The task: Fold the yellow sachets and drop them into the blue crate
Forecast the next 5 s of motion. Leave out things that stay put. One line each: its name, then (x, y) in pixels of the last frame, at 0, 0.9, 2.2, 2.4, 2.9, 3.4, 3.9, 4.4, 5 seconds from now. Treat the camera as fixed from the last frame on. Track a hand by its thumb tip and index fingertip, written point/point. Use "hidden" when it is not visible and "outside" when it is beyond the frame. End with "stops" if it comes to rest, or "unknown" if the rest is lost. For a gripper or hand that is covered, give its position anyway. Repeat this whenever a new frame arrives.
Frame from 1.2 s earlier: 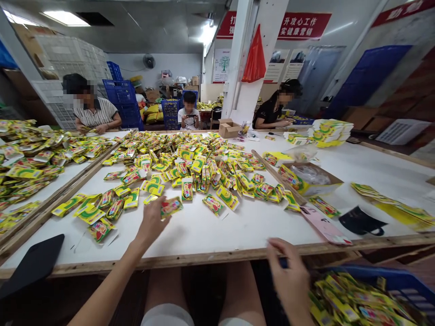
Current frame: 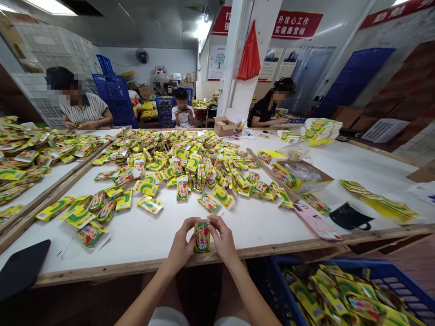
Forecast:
yellow sachet: (209, 204) (209, 204) (201, 239) (201, 238) (202, 240) (202, 239) (305, 253) hidden hidden
yellow sachet: (150, 205) (150, 205) (150, 205) (150, 205) (150, 205) (150, 205) (151, 204) (187, 230) (191, 241)
left hand: (197, 232)/(201, 221) (198, 231)/(202, 228) (199, 229)/(203, 224) (196, 224)/(202, 222) (202, 226)/(204, 223) (201, 224)/(202, 223) (160, 212)/(161, 199) (182, 213)/(184, 218) (192, 232)/(194, 230)
right hand: (209, 224)/(206, 219) (206, 230)/(203, 228) (208, 230)/(207, 221) (206, 228)/(204, 223) (207, 224)/(205, 226) (205, 222)/(204, 224) (301, 243)/(302, 240) (208, 233)/(206, 227) (200, 229)/(197, 229)

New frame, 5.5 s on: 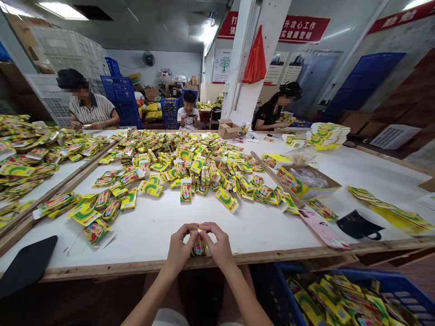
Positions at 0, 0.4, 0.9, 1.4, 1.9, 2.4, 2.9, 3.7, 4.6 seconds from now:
yellow sachet: (198, 244) (198, 242) (221, 237) hidden hidden hidden hidden hidden hidden
yellow sachet: (227, 199) (227, 199) (227, 199) (225, 198) (206, 239) (203, 242) (204, 242) (205, 240) hidden
left hand: (197, 231)/(199, 230) (198, 224)/(198, 225) (195, 234)/(195, 222) (196, 235)/(197, 229) (204, 233)/(199, 219) (200, 230)/(201, 221) (202, 225)/(203, 227) (202, 223)/(203, 226) (191, 196)/(184, 187)
right hand: (202, 231)/(199, 229) (203, 224)/(201, 225) (231, 233)/(227, 230) (228, 211)/(226, 207) (217, 230)/(218, 223) (209, 226)/(207, 223) (207, 225)/(204, 228) (207, 222)/(206, 227) (261, 244)/(261, 242)

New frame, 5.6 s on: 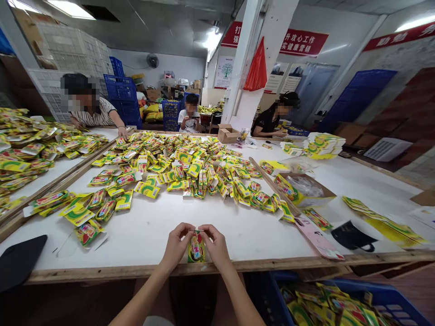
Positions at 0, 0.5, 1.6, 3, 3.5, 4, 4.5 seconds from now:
yellow sachet: hidden hidden (202, 179) (203, 206) stops
left hand: (195, 231)/(196, 228) (196, 228)/(197, 229) (194, 237)/(196, 240) (197, 233)/(196, 221) (200, 230)/(200, 229) (198, 233)/(199, 228) (197, 216)/(193, 208)
right hand: (201, 230)/(200, 229) (202, 227)/(201, 230) (197, 184)/(204, 178) (203, 229)/(202, 224) (203, 229)/(202, 229) (213, 235)/(210, 234) (251, 249)/(249, 247)

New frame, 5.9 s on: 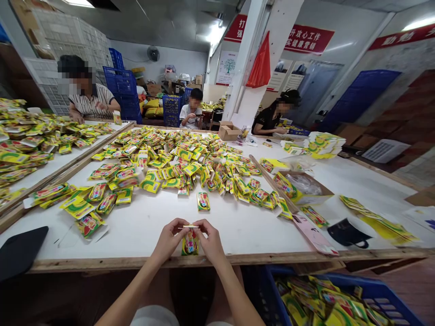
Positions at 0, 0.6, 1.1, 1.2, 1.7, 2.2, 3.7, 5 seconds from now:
yellow sachet: (190, 242) (190, 241) (341, 284) hidden hidden hidden hidden hidden
yellow sachet: (203, 201) (203, 201) (203, 201) (203, 201) (203, 201) (203, 201) (199, 228) (193, 242)
yellow sachet: hidden (148, 202) (154, 202) (154, 198) (191, 241) (190, 244) hidden hidden
left hand: (189, 228)/(189, 225) (190, 226)/(191, 226) (155, 207)/(157, 198) (158, 201)/(159, 197) (190, 230)/(193, 229) (190, 230)/(194, 229) (200, 238)/(192, 215) (193, 231)/(196, 230)
right hand: (196, 227)/(194, 226) (193, 225)/(193, 227) (322, 260)/(325, 253) (292, 255)/(293, 250) (197, 230)/(194, 229) (195, 230)/(193, 228) (206, 223)/(208, 215) (197, 231)/(195, 229)

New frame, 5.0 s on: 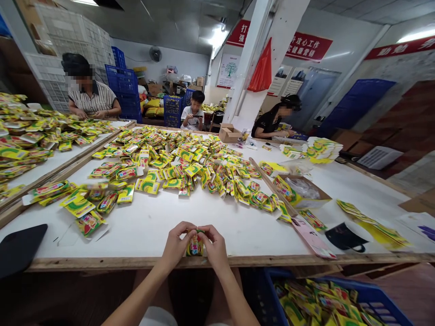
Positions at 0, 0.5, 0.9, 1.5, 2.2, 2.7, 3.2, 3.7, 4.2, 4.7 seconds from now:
yellow sachet: hidden hidden (226, 207) (200, 241) (200, 245) (199, 243) (199, 242) (212, 242) hidden hidden
yellow sachet: (150, 187) (150, 187) (150, 187) (150, 187) (150, 187) (150, 187) (150, 187) (150, 187) (160, 192) (199, 230)
left hand: (195, 233)/(198, 232) (195, 232)/(195, 233) (190, 231)/(188, 219) (197, 240)/(199, 224) (198, 233)/(201, 230) (200, 226)/(199, 227) (198, 227)/(199, 227) (193, 229)/(197, 222) (157, 196)/(163, 191) (187, 227)/(189, 217)
right hand: (200, 232)/(197, 231) (255, 224)/(254, 219) (228, 209)/(224, 205) (205, 232)/(203, 230) (205, 232)/(203, 229) (204, 225)/(203, 229) (203, 223)/(203, 228) (223, 234)/(218, 233) unknown

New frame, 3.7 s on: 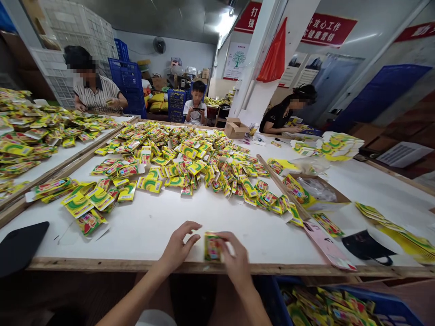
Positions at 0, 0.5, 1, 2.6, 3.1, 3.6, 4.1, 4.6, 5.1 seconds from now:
yellow sachet: (153, 186) (161, 190) (201, 235) (224, 249) hidden hidden hidden hidden hidden
bunch of yellow sachets: hidden hidden hidden (180, 168) (179, 162) (190, 179) (205, 203) (201, 207) (201, 207)
yellow sachet: (175, 182) (175, 182) (175, 182) (175, 182) (175, 182) (186, 199) (200, 223) (200, 243) (188, 233)
yellow sachet: hidden hidden hidden hidden hidden (202, 207) (216, 228) (228, 237) (217, 245)
left hand: (194, 231)/(199, 224) (158, 194)/(164, 189) (188, 230)/(190, 219) (197, 230)/(198, 219) (173, 157)/(170, 154) unknown

